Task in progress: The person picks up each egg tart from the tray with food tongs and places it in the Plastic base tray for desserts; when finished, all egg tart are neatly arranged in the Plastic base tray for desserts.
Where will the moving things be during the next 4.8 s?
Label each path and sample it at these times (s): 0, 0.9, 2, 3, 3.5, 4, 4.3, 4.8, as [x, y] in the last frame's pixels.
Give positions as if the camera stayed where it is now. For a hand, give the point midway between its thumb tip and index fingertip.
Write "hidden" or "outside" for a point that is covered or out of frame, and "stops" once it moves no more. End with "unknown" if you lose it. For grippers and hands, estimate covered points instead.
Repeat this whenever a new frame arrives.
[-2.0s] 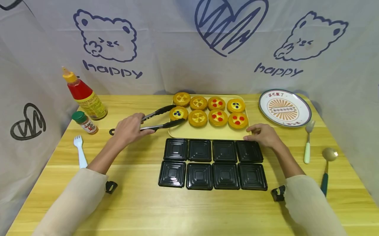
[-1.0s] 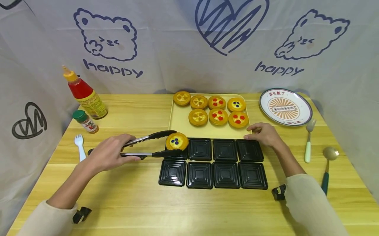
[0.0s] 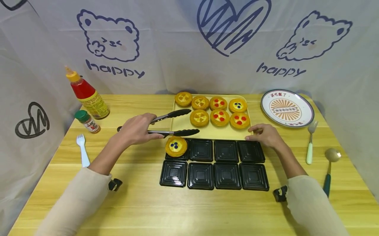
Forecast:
black-tipped metal food tongs: [160, 126] [164, 127] [168, 137] [193, 120] [189, 127] [192, 144] [192, 145] [203, 125]
egg tart with yellow fruit: [200, 118] [198, 122] [203, 147] stops
egg tart with red berries: [220, 117] [220, 117] [220, 117] [219, 118] [222, 125] [228, 146] stops
left hand: [159, 127] [164, 128] [168, 138] [189, 124] [186, 132] [190, 144] [190, 145] [200, 128]

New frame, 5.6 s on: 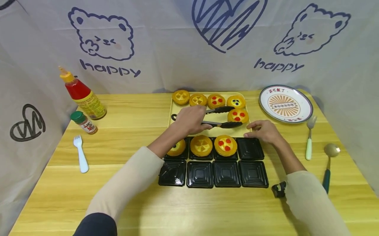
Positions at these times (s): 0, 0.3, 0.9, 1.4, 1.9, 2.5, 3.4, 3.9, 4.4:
black-tipped metal food tongs: [208, 118] [210, 126] [218, 140] [189, 129] [156, 110] [158, 109] [136, 128] [129, 155] [128, 165]
egg tart with red berries: [238, 117] [244, 127] [252, 145] stops
egg tart with yellow fruit: [181, 97] [181, 97] [181, 97] [181, 97] [181, 97] [180, 97] [172, 114] [171, 156] [171, 171]
left hand: [205, 124] [206, 131] [213, 143] [187, 130] [156, 114] [156, 113] [134, 132] [126, 156] [128, 165]
right hand: [242, 131] [246, 124] [243, 127] stops

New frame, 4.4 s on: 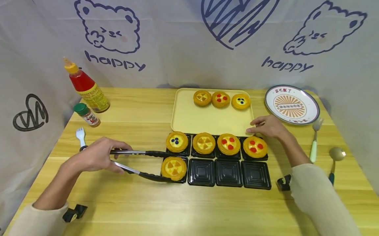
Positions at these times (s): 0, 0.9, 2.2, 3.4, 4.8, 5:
black-tipped metal food tongs: [130, 161] [138, 138] [169, 107] [161, 164] [195, 101] [196, 99]
egg tart with yellow fruit: [203, 98] [203, 98] [201, 97] [203, 170] stops
left hand: [131, 160] [141, 137] [169, 109] [161, 163] [193, 106] [193, 105]

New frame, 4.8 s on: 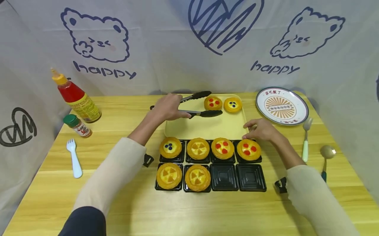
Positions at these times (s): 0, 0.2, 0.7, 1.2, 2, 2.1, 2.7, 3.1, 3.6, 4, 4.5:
black-tipped metal food tongs: [187, 106] [188, 104] [189, 104] [181, 112] [187, 164] [187, 164] [185, 164] [185, 165] [189, 135] [203, 108] [209, 106]
egg tart with red berries: [213, 104] [213, 104] [215, 101] [217, 105] [231, 177] [230, 177] [226, 176] stops
left hand: [185, 111] [186, 110] [187, 109] [179, 117] [186, 163] [187, 164] [185, 164] [185, 164] [187, 136] [199, 113] [206, 114]

